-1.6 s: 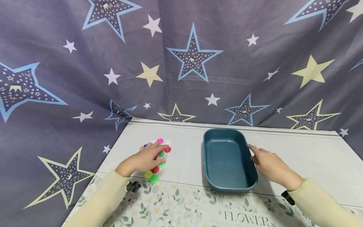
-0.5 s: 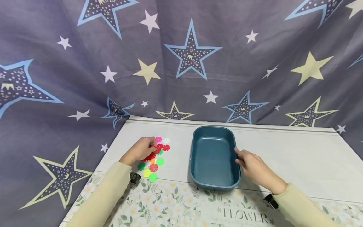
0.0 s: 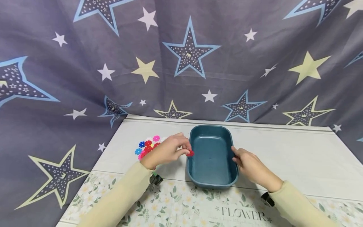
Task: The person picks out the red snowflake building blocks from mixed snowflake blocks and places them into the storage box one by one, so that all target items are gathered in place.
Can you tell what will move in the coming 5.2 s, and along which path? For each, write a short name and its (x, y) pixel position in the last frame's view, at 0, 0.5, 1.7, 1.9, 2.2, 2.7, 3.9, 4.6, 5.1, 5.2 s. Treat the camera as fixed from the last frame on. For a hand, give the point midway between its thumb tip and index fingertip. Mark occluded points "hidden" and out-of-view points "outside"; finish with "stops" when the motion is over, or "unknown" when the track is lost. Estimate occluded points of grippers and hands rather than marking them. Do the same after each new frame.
red snowflake block: (190, 153) (202, 169) (200, 173) stops
red snowflake block: hidden (148, 150) (148, 150) (147, 153) (147, 151) (149, 152) (193, 147) (201, 163) stops
left hand: (186, 152) (199, 166) (148, 151) (144, 154) (144, 154) (145, 151) (191, 146) (196, 158) (198, 156) (197, 151)

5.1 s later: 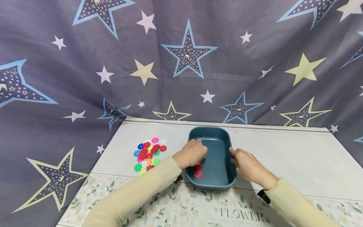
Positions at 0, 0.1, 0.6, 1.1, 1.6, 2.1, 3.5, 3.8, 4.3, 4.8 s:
red snowflake block: (157, 148) (157, 148) (157, 148) (157, 148) (156, 146) (156, 146) (200, 153) (201, 156) stops
left hand: (197, 157) (196, 152) (166, 143) (154, 152) (155, 147) (154, 148) (197, 151) (196, 152) (196, 152) (187, 141)

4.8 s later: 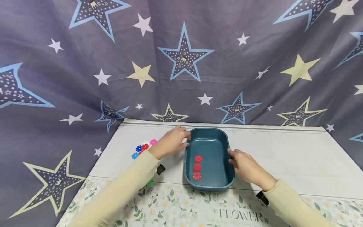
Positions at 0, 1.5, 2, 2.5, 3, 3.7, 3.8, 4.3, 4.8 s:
red snowflake block: hidden (167, 147) (185, 145) (199, 148) stops
left hand: (185, 142) (164, 145) (182, 143) (196, 146) (195, 146) (191, 134) (186, 132) (156, 139) (149, 154)

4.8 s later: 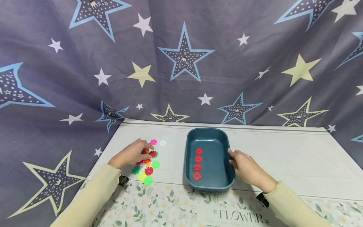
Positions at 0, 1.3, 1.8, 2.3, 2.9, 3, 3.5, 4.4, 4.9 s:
red snowflake block: (153, 154) (160, 148) (179, 140) (200, 138) (203, 144) (203, 144) stops
left hand: (149, 154) (157, 147) (176, 139) (195, 137) (201, 141) (200, 140) (199, 139) (146, 152) (134, 158)

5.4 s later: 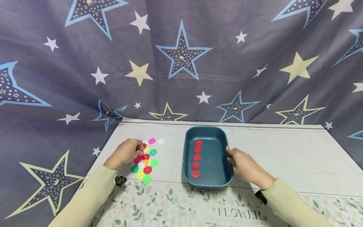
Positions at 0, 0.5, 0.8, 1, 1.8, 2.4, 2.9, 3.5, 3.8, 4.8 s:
red snowflake block: (140, 149) (171, 147) (190, 149) (203, 160) (206, 169) (209, 176) stops
red snowflake block: (146, 156) (146, 156) (146, 156) (146, 156) (146, 156) (146, 156) (146, 156) (145, 157) (148, 154) (204, 161)
left hand: (140, 152) (170, 148) (189, 150) (201, 157) (209, 166) (158, 147) (143, 155) (143, 156) (147, 152) (200, 161)

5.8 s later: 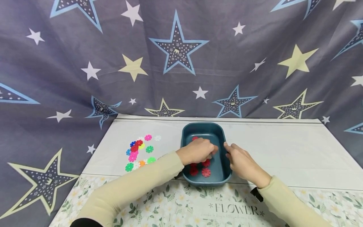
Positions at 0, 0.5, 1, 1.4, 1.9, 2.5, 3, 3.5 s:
red snowflake block: (144, 168) (144, 168) (144, 168) (144, 168) (145, 169) (146, 172) (157, 160) (175, 153)
left hand: (207, 156) (169, 139) (139, 160) (144, 167) (142, 169) (143, 168) (155, 158) (173, 152)

